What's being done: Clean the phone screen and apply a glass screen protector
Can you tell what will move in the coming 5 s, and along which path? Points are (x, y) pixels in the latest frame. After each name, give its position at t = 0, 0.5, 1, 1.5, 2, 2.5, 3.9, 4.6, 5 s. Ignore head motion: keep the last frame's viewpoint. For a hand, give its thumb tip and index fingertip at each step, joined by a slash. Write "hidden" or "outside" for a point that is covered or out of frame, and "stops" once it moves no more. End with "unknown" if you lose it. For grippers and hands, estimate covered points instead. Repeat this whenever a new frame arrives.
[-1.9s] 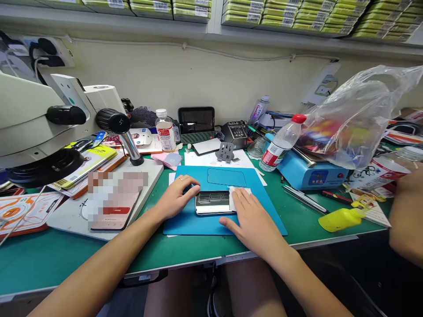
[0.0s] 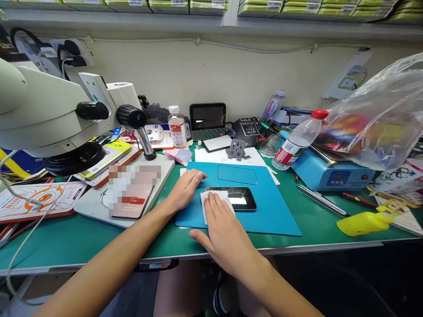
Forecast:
white cleaning wipe: (216, 207) (236, 195) (245, 194) (212, 199) (249, 209) (236, 206) (218, 198) (241, 192) (217, 199)
right hand: (189, 231)/(204, 197) (217, 213)/(224, 187) (216, 203)/(237, 186) (190, 226)/(200, 194) (237, 245)/(240, 207) (213, 246)/(224, 203) (192, 221)/(206, 189) (214, 206)/(230, 184) (192, 226)/(206, 192)

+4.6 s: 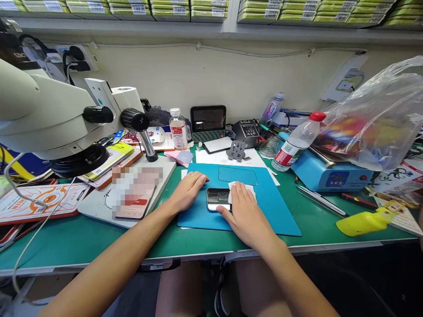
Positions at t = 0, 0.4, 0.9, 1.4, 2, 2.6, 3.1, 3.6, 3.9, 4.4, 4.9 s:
white cleaning wipe: (241, 193) (218, 199) (248, 200) (230, 195) (226, 208) (260, 216) (266, 208) (272, 196) stops
glass screen protector: (237, 175) (237, 175) (237, 175) (237, 175) (237, 175) (237, 175) (237, 175) (237, 175) (237, 175) (236, 163) (232, 172)
left hand: (205, 176)/(209, 184) (205, 176)/(209, 185) (204, 175)/(209, 184) (205, 176)/(209, 185) (205, 177)/(209, 184) (211, 184)/(210, 186) (214, 191)/(213, 187) (208, 181)/(208, 172) (207, 179)/(207, 172) (232, 183)/(224, 163) (239, 184)/(234, 162)
right hand: (215, 206)/(230, 185) (193, 226)/(206, 192) (232, 220)/(237, 194) (199, 210)/(220, 187) (213, 244)/(215, 205) (255, 242)/(253, 207) (272, 211)/(259, 202) (251, 182)/(248, 172) (230, 179)/(225, 161) (237, 163)/(235, 147) (231, 161)/(230, 157)

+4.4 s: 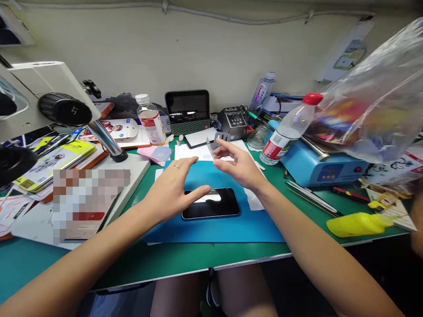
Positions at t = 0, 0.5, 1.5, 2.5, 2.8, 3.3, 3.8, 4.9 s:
glass screen protector: (215, 160) (211, 170) (205, 177) (200, 176) (206, 177) (209, 178) (206, 181) (209, 197)
left hand: (207, 187)/(200, 161) (217, 186)/(212, 159) (212, 183)/(192, 156) (198, 186)/(191, 172) (199, 186)/(200, 169) (202, 187)/(205, 168) (204, 193)/(209, 168) (190, 219)/(192, 184)
right hand: (213, 162)/(215, 140) (208, 159)/(210, 152) (212, 163)/(216, 167) (212, 165)/(208, 164) (214, 178)/(202, 161) (212, 187)/(199, 167) (211, 187)/(197, 167) (220, 207)/(217, 178)

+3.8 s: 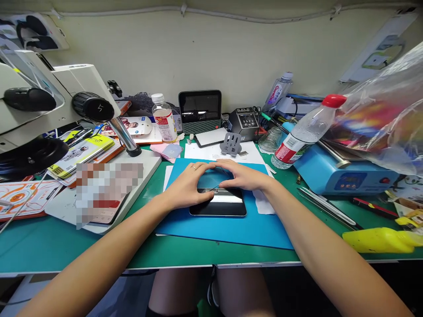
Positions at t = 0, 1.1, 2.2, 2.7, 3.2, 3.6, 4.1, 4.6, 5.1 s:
glass screen protector: (215, 180) (217, 196) (217, 201) stops
left hand: (212, 191)/(218, 167) (197, 215)/(200, 182) (196, 216)/(200, 189) (196, 217)/(201, 187) (195, 218)/(202, 188) (196, 211)/(202, 188) stops
right hand: (219, 186)/(207, 165) (227, 206)/(225, 177) (232, 217)/(228, 182) (232, 216)/(227, 184) (231, 214)/(227, 185) (234, 214)/(229, 184) (237, 215)/(232, 181) (238, 211)/(233, 183) (238, 211)/(233, 184)

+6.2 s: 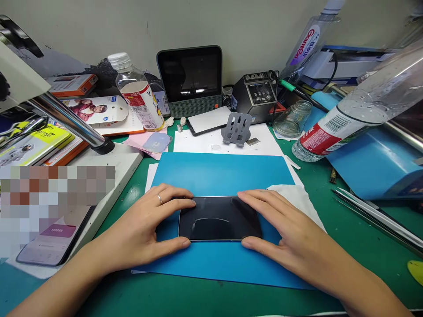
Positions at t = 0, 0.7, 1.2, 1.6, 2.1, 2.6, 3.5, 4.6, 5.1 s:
left hand: (187, 236)/(196, 208) (187, 251)/(200, 206) (188, 249)/(200, 210) (189, 242)/(200, 203) (188, 239)/(198, 205) (187, 245)/(196, 200) (182, 245)/(186, 204) (184, 254)/(193, 205) (183, 245)/(194, 209)
right hand: (246, 235)/(236, 195) (276, 260)/(239, 202) (305, 271)/(245, 206) (245, 240)/(239, 200) (244, 237)/(236, 198) (245, 241)/(238, 197) (288, 213)/(278, 204) (243, 243)/(235, 197) (245, 240)/(235, 198)

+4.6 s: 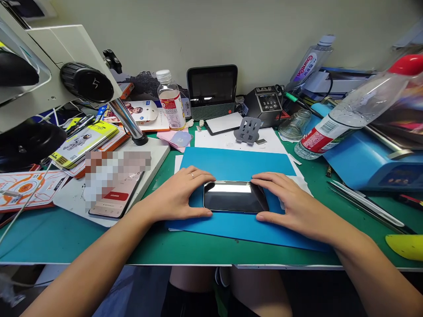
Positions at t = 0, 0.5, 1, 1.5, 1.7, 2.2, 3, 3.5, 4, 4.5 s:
white cleaning wipe: (295, 188) (295, 188) (295, 188) (295, 188) (295, 188) (295, 188) (295, 188) (286, 191) (281, 193) (273, 201)
left hand: (213, 216)/(218, 183) (212, 210)/(219, 186) (213, 211)/(218, 186) (212, 211)/(218, 183) stops
right hand: (256, 214)/(249, 182) (257, 212)/(249, 183) (256, 212)/(249, 182) (255, 212)/(250, 183) (255, 213)/(249, 183) (255, 211)/(250, 183) (292, 199)/(284, 191) (287, 190)/(284, 190) (286, 189)/(283, 190) (276, 208)/(263, 202)

